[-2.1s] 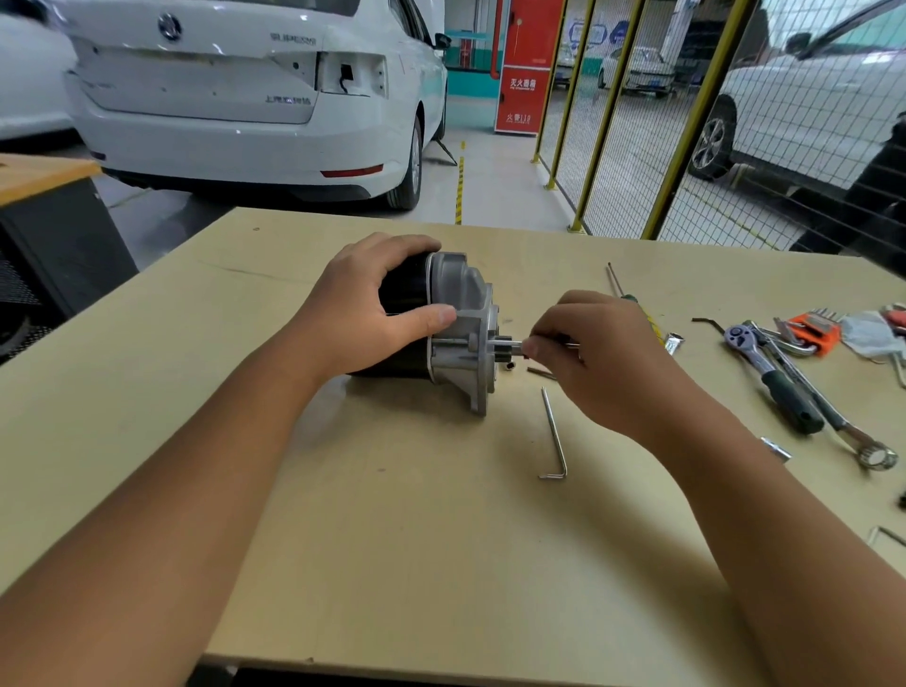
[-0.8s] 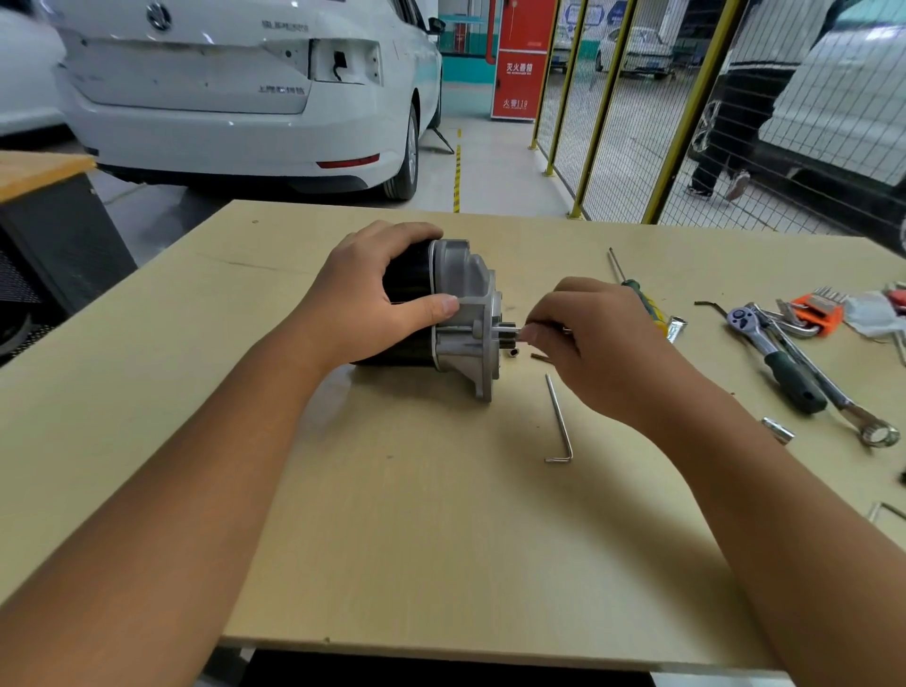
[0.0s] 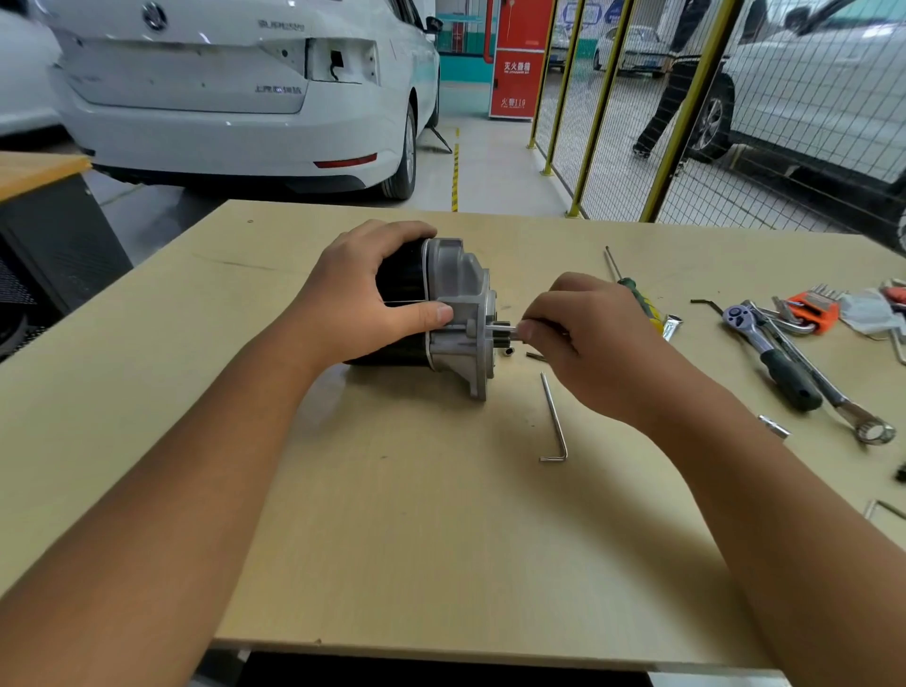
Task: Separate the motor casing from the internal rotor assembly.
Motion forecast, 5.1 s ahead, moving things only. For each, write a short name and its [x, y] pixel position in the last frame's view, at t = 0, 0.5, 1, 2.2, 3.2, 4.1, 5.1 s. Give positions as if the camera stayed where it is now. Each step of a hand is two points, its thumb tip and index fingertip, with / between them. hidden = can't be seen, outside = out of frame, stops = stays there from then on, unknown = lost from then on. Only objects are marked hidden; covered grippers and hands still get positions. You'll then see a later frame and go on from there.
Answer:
small silver hex key: [542, 330] [541, 333] [535, 330] [518, 324] stops
right hand: [525, 323]/[526, 335] [513, 337]/[529, 331] [519, 317]/[518, 331] [500, 318]/[499, 324] [513, 322]/[499, 325] [501, 326]/[502, 329] [501, 317]/[502, 324]

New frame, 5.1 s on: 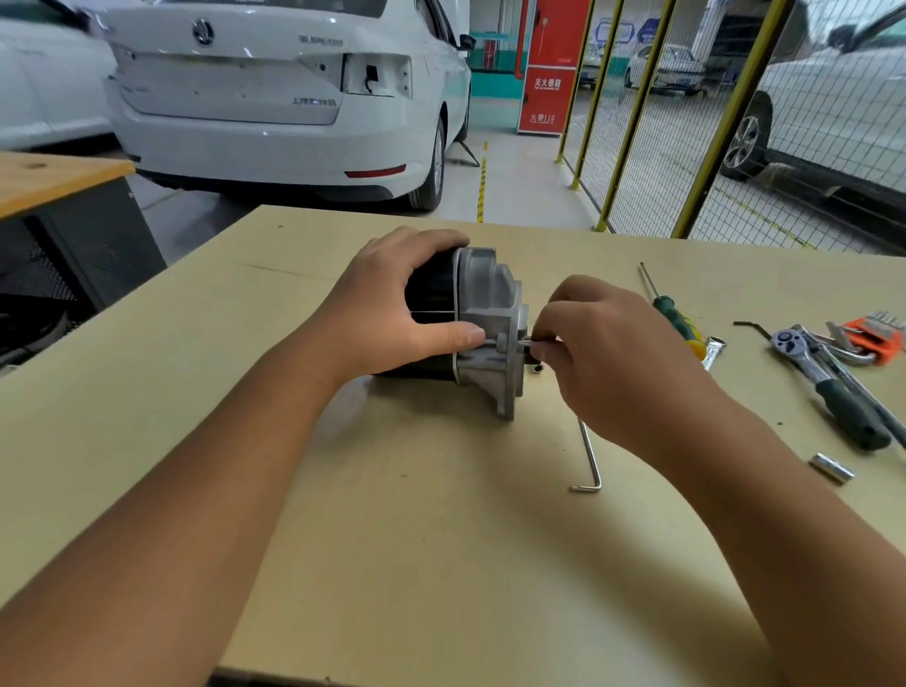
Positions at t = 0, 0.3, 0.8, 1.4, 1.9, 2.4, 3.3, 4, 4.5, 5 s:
left hand: [479, 332]/[464, 241] [479, 339]/[465, 242] [474, 319]/[465, 242] [473, 301]/[464, 242] [474, 305]/[464, 242] [473, 305]/[463, 243] [473, 314]/[463, 242] [474, 324]/[464, 241] [472, 314]/[464, 240] [467, 305]/[461, 245]

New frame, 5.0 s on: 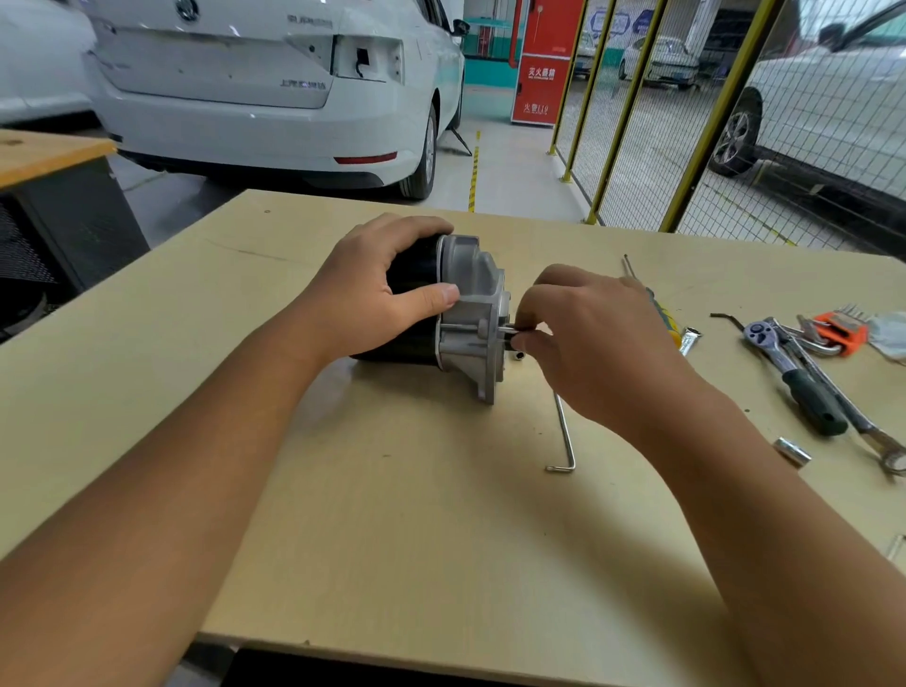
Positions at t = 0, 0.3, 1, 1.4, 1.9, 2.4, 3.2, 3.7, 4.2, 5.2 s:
left hand: [450, 292]/[446, 233] [451, 291]/[448, 231] [454, 291]/[448, 228] [455, 291]/[448, 228] [454, 291]/[448, 229] [455, 292]/[449, 229] [457, 318]/[449, 228] [458, 308]/[448, 227] [461, 324]/[449, 227] [461, 315]/[451, 227]

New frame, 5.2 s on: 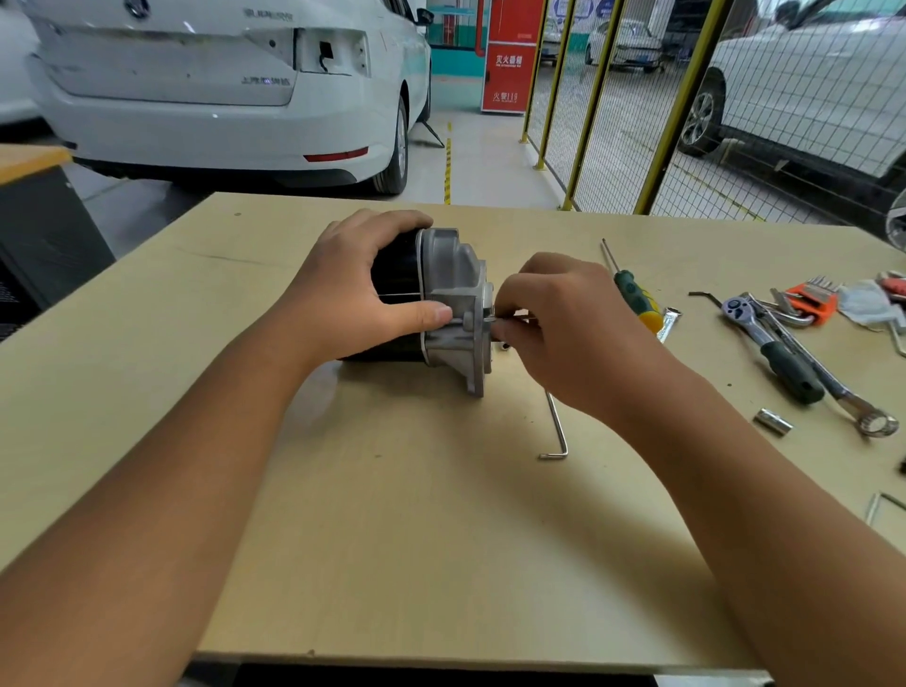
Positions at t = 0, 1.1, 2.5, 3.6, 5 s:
left hand: [445, 310]/[429, 221] [440, 270]/[428, 224] [445, 315]/[427, 219] [447, 310]/[427, 220] [451, 306]/[432, 210]

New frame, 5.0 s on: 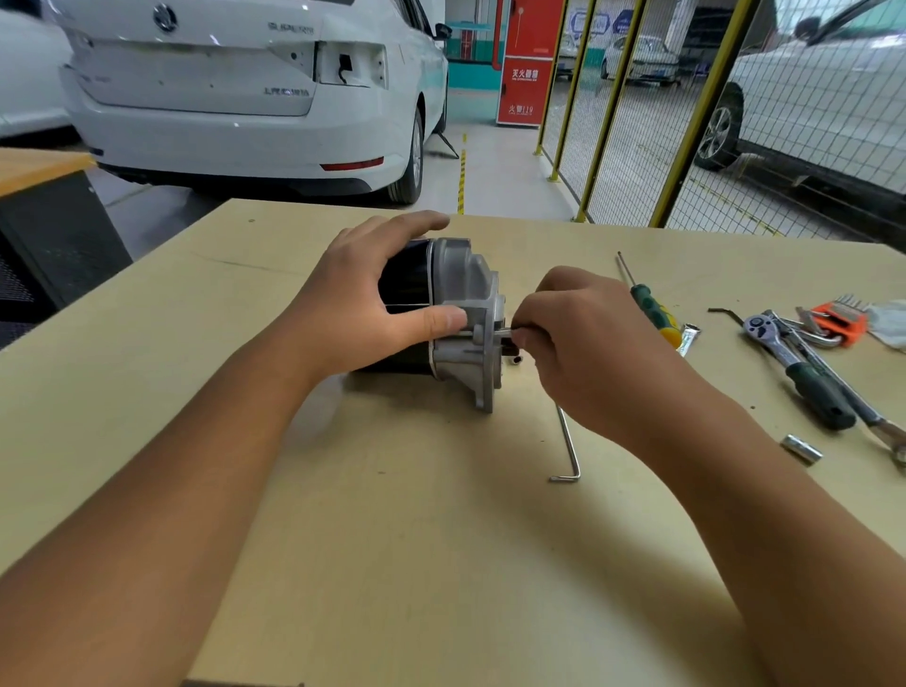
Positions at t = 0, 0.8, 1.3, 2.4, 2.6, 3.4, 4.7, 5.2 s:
left hand: [461, 318]/[445, 219] [447, 309]/[448, 228] [441, 308]/[446, 227] [451, 294]/[445, 230] [449, 291]/[446, 232] [453, 312]/[447, 230] stops
right hand: [516, 316]/[511, 325] [513, 318]/[511, 331] [515, 329]/[510, 332] [530, 339]/[516, 342] [522, 338]/[512, 332] [508, 331]/[509, 335] stops

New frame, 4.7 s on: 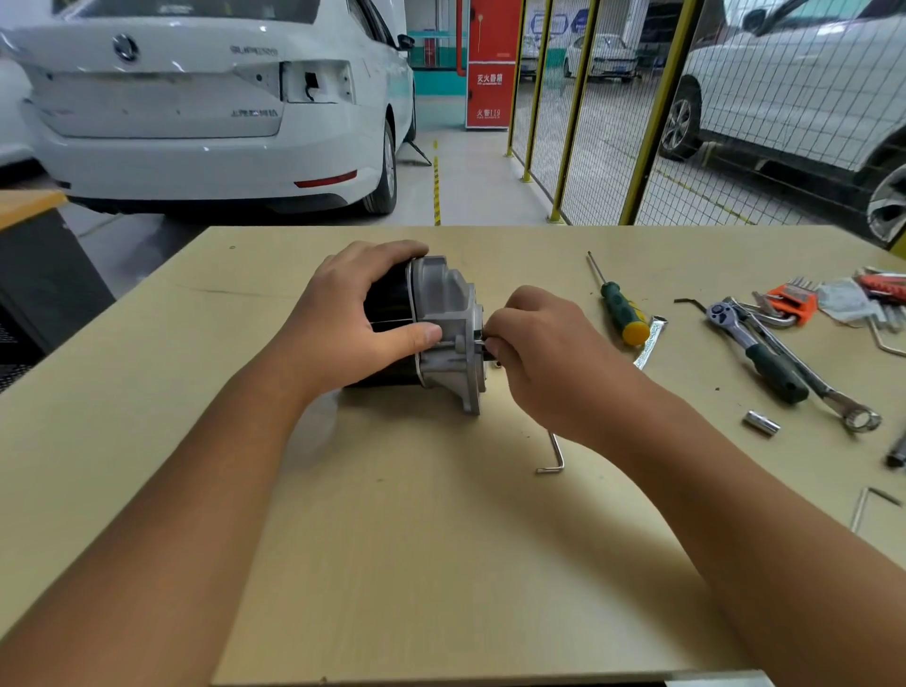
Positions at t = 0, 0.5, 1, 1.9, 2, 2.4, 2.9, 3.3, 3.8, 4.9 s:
small silver hex key: [498, 341] [497, 340] [505, 326] [514, 332] [514, 328] [514, 325] [511, 329] [511, 326] [506, 334] [582, 294]
long dark motor bolt: hidden hidden [461, 345] [471, 341] [473, 340] [472, 338] [472, 342] hidden hidden [535, 310]
left hand: [437, 330]/[424, 246] [436, 326]/[423, 248] [433, 325]/[423, 248] [441, 339]/[424, 247] [435, 332]/[423, 247] [440, 337]/[425, 247] [440, 337]/[424, 248] [441, 333]/[425, 247] [448, 339]/[426, 248] [451, 342]/[426, 243]
right hand: [491, 330]/[489, 343] [489, 335]/[486, 342] [492, 328]/[499, 327] [493, 328]/[493, 344] [497, 328]/[495, 347] [489, 320]/[494, 350] [482, 320]/[493, 351] [484, 314]/[497, 347] [482, 332]/[500, 360] [555, 287]/[566, 316]

